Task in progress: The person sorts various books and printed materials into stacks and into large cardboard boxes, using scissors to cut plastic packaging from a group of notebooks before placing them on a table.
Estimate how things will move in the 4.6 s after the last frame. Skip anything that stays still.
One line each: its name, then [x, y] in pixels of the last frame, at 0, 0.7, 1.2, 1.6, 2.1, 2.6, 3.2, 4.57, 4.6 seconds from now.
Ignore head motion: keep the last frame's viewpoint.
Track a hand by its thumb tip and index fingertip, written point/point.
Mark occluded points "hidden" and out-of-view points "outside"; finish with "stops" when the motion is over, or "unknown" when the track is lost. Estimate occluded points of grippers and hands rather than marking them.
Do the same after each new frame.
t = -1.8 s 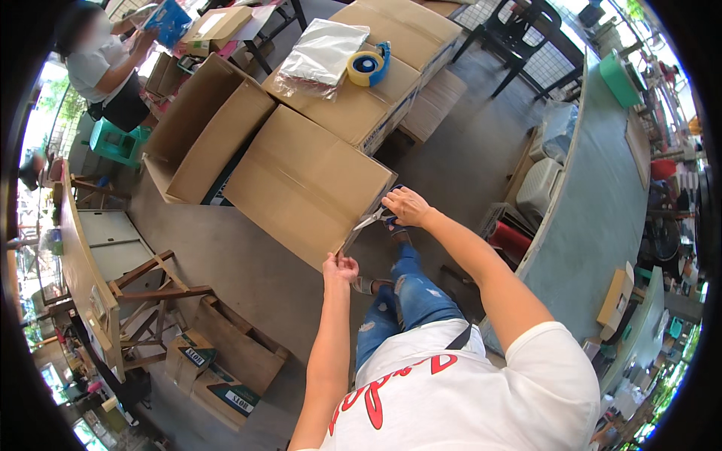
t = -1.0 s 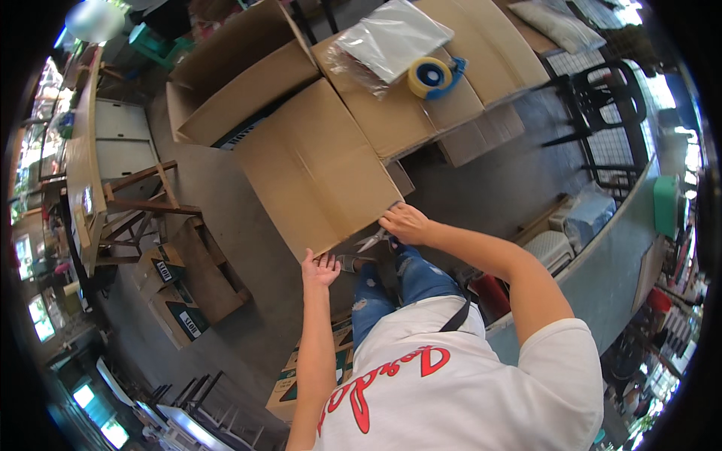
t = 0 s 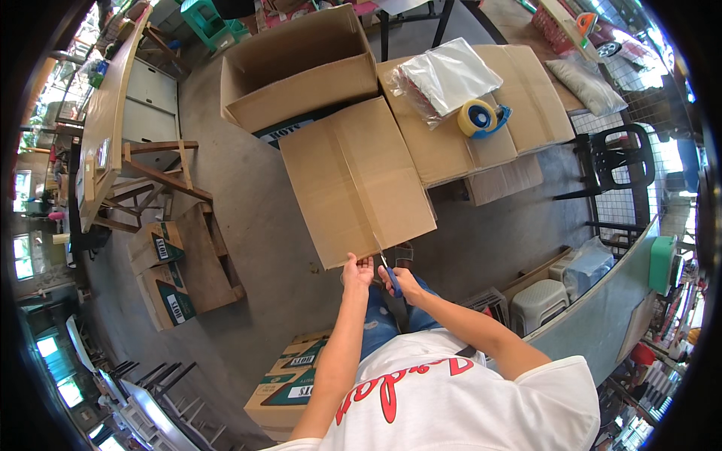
blue-handled scissors: [389, 273] [408, 217] [389, 201] [332, 159] [339, 111] [430, 132] [414, 140] [403, 159] [404, 153]
cardboard box of notebooks: [357, 183] [355, 183] [329, 191] [327, 185] [319, 179] [355, 176] [347, 177] [347, 186] [347, 186]
clear plastic sheet: hidden hidden [345, 174] [345, 174] [345, 174] [345, 174] [345, 174] [365, 204] [359, 201]
left hand: [348, 252]/[353, 251] [350, 245]/[354, 243] [258, 278]/[256, 274] [372, 200]/[355, 189] [411, 176]/[406, 183] [431, 199]/[427, 179] [335, 206]/[322, 206] [333, 202]/[328, 203] [330, 201]/[325, 199]
right hand: [378, 269]/[387, 281] [395, 241]/[415, 231] [383, 218]/[404, 208] [323, 169]/[352, 171] [328, 120]/[350, 121] [429, 143]/[445, 139] [416, 155]/[433, 148] [387, 155]/[397, 159] [391, 152]/[401, 157]

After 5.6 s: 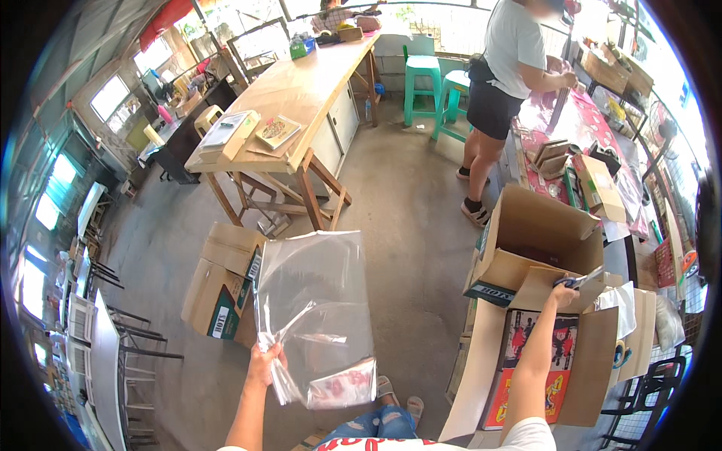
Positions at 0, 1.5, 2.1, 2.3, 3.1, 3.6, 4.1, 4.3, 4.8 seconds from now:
blue-handled scissors: [579, 281] [384, 41] [386, 19] [393, 23] [360, 15] [341, 21] [328, 19] hidden hidden
clear plastic sheet: [317, 319] [369, 68] [372, 35] [364, 29] [324, 42] [321, 33] [319, 34] [319, 34] hidden
left hand: [280, 346]/[277, 345] [348, 62]/[350, 66] [359, 33]/[360, 35] [353, 23]/[353, 22] [321, 32]/[321, 34] [316, 24]/[315, 21] [343, 47]/[339, 46] [356, 46]/[352, 45] [369, 74]/[361, 78]
right hand: [565, 272]/[573, 289] [383, 56]/[384, 55] [384, 30]/[386, 30] [393, 29]/[397, 29] [365, 22]/[368, 22] [348, 25]/[347, 23] [334, 27]/[332, 25] [343, 32]/[341, 31] [367, 54]/[367, 54]

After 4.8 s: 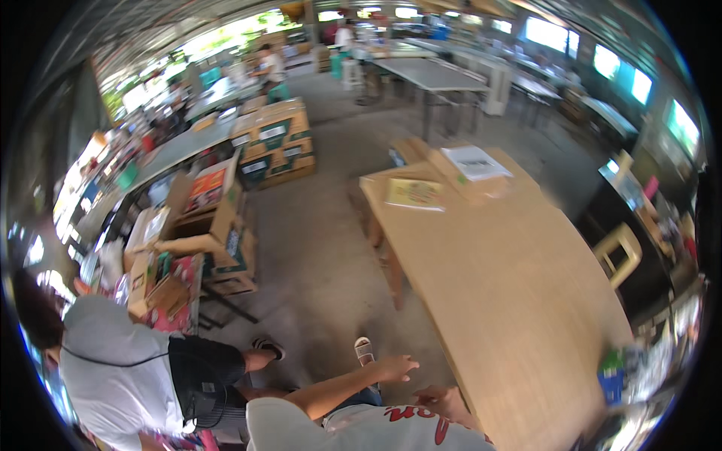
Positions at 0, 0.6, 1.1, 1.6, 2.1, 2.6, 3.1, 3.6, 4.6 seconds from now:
stack of black, white and red notebooks: hidden [210, 198] [210, 198] [210, 198] [210, 198] [213, 202] [211, 199] [208, 193] [201, 166]
left hand: [407, 379]/[417, 366] [307, 252]/[307, 242] [246, 170]/[240, 169] [231, 201]/[230, 202] [221, 194]/[225, 195] [216, 205]/[219, 210] [208, 199]/[222, 205] [207, 193]/[216, 196] [200, 187]/[204, 192]
right hand: [421, 399]/[416, 394] [330, 232]/[327, 226] [289, 162]/[286, 159] [231, 165]/[227, 164] [224, 177]/[237, 182] [230, 166]/[238, 171] [222, 165]/[227, 172] [222, 183]/[209, 190] [201, 159]/[200, 167]

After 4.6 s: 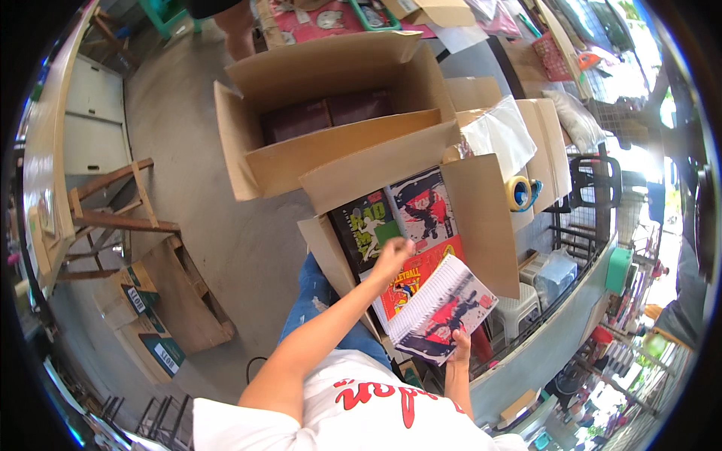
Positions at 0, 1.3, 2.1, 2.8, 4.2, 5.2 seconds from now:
stack of black, white and red notebooks: [444, 310] [463, 304] [111, 170] hidden hidden hidden
stack of black, white and red notebooks: [424, 210] [387, 257] [58, 224] hidden hidden hidden
left hand: [420, 248]/[414, 248] [374, 267]/[369, 240] [60, 238]/[64, 222] unknown
right hand: [454, 332]/[453, 310] [480, 329]/[468, 314] [135, 178]/[144, 159] unknown

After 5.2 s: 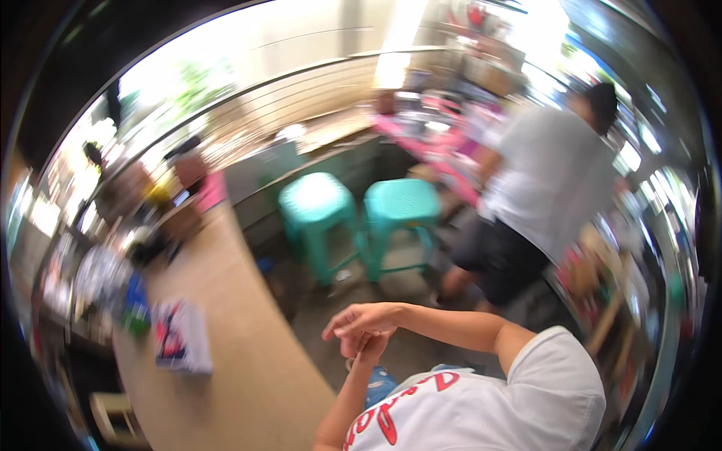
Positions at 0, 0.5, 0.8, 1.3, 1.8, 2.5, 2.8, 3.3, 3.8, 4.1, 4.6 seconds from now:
stack of orange volleyball notebooks: hidden [628, 388] [628, 388] [617, 391] [615, 393] [642, 394] [631, 423] [638, 413] [655, 367] [629, 340] [418, 362]
stack of orange volleyball notebooks: hidden [628, 369] [628, 369] [628, 369] [628, 369] [628, 369] [628, 371] [629, 369] [644, 371] [582, 448] outside
left hand: [394, 327]/[388, 315] [547, 428]/[551, 427] [603, 412]/[604, 406] [611, 384]/[606, 376] [613, 386]/[605, 381] [640, 386]/[634, 379] [627, 364]/[618, 364] [626, 366]/[619, 366] [629, 376]/[625, 373] outside outside
right hand: [336, 332]/[326, 336] [584, 421]/[574, 409] [600, 432]/[598, 424] [616, 425]/[610, 424] [620, 421]/[615, 419] [640, 403]/[636, 395] [634, 428]/[628, 425] [639, 414]/[634, 412] [657, 366]/[653, 357] [641, 349]/[634, 339] [438, 342]/[409, 331]

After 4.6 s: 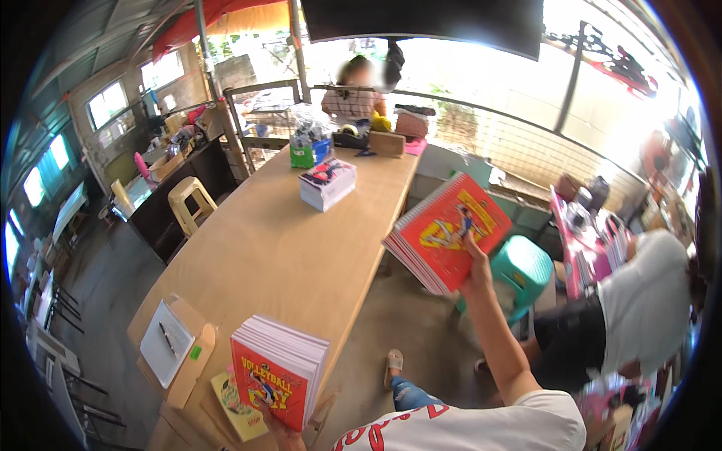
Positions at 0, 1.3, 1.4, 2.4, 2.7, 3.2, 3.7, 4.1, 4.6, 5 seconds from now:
stack of orange volleyball notebooks: [449, 233] [341, 162] [341, 162] [341, 162] [341, 162] [341, 162] hidden hidden hidden hidden
stack of orange volleyball notebooks: [278, 370] [301, 133] [308, 130] [333, 148] [332, 143] [380, 122] hidden hidden hidden hidden
left hand: [259, 401]/[270, 380] [276, 155]/[281, 164] [282, 150]/[286, 160] [316, 179]/[325, 181] [309, 177]/[318, 177] [446, 213]/[440, 184] outside unknown
right hand: [468, 233]/[460, 224] [349, 141]/[348, 155] [349, 133]/[344, 147] [351, 147]/[337, 163] [350, 140]/[339, 159] [441, 267]/[436, 271] outside outside outside outside

